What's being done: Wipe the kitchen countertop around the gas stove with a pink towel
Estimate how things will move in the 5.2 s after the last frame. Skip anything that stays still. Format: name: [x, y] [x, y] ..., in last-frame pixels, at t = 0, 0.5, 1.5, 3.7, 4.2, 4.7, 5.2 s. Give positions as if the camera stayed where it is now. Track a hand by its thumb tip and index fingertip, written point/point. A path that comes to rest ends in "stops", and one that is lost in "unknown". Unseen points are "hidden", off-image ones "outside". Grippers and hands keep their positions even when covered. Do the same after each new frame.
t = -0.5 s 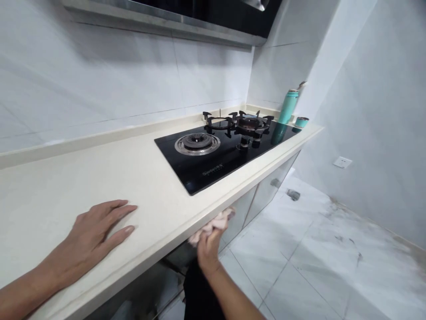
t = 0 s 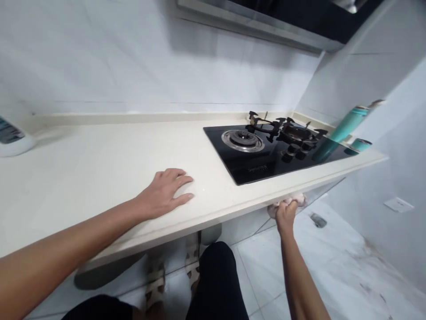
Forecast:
pink towel: [288, 204] [203, 240] [58, 305] [85, 301] outside [114, 294] [213, 266]
left hand: [191, 196]/[192, 183] [183, 211]/[187, 198] outside/[85, 309] [79, 283]/[72, 275] outside [95, 281]/[95, 282] [211, 251]/[206, 245]
right hand: [281, 200]/[286, 197] [194, 248]/[200, 235] [67, 318]/[61, 313] unknown

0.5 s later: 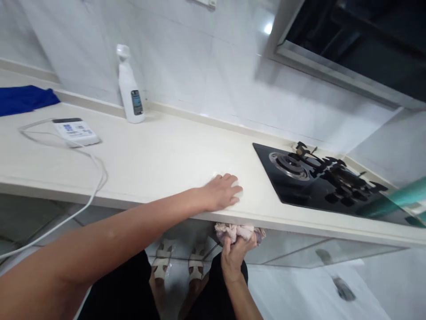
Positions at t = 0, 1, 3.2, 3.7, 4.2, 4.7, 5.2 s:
pink towel: [238, 233] [141, 225] [157, 232] [23, 221] [180, 235] [251, 255] [290, 258]
left hand: [238, 200]/[240, 192] [148, 245]/[152, 238] [160, 217]/[149, 211] [24, 208]/[11, 211] [173, 220]/[167, 222] [253, 242]/[245, 236] [307, 241]/[301, 230]
right hand: [229, 236]/[236, 227] [146, 236]/[143, 231] unknown

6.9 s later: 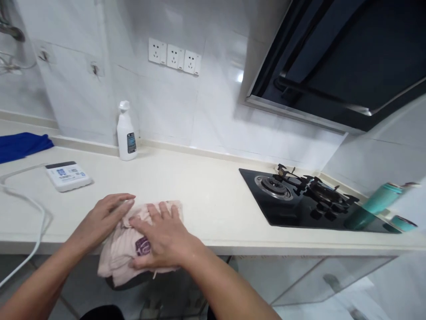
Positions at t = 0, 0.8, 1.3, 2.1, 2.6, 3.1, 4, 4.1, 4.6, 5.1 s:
pink towel: [138, 242] [334, 236] [270, 226] [294, 209] [214, 213] [287, 238] [264, 193] [249, 189] [285, 239] [278, 238]
right hand: [127, 268]/[132, 219] [340, 238]/[338, 235] [277, 235]/[277, 227] [288, 206]/[294, 199] [215, 221]/[214, 206] [292, 244]/[290, 237] [267, 185]/[269, 189] [249, 186]/[254, 182] [290, 240]/[288, 236] unknown

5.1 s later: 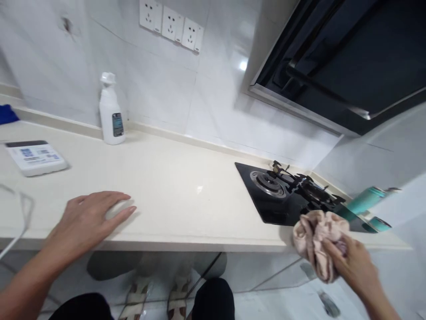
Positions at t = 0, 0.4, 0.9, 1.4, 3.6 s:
pink towel: [269, 237] [264, 236] [172, 210] [162, 231] [7, 246]
left hand: [129, 206]/[127, 201] [132, 209]/[131, 203] [128, 207]/[128, 200] [159, 224]/[162, 205] [27, 247]/[27, 219]

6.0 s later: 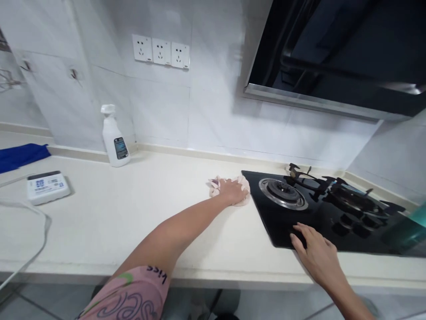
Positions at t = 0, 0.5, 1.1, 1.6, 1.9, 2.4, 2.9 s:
pink towel: [230, 188] [254, 247] [259, 278] [250, 273] [246, 223] [180, 199] [140, 229]
left hand: [244, 195]/[241, 187] [286, 280]/[275, 257] [260, 317]/[273, 254] [133, 234]/[140, 222] [87, 233]/[93, 223] [78, 222]/[90, 208] [73, 220]/[89, 210]
right hand: [293, 236]/[292, 230] [301, 231]/[297, 230] [284, 260]/[276, 246] [233, 258]/[232, 243] [239, 201]/[241, 203] [160, 190]/[169, 186] [127, 241]/[136, 225]

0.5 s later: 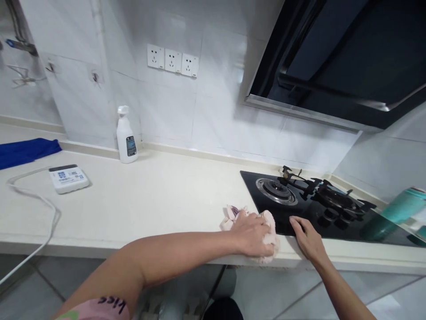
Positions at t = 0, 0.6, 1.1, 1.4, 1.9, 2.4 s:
pink towel: [253, 232] [257, 253] [250, 250] [245, 214] [187, 193] [156, 215]
left hand: [279, 254]/[270, 239] [258, 283]/[269, 236] [152, 219]/[155, 210] [111, 217]/[112, 211] [105, 206]/[110, 197] [99, 206]/[108, 199]
right hand: [291, 220]/[289, 220] [277, 237]/[271, 229] [236, 239]/[235, 228] [239, 195]/[240, 197] [170, 184]/[176, 181] [146, 224]/[151, 212]

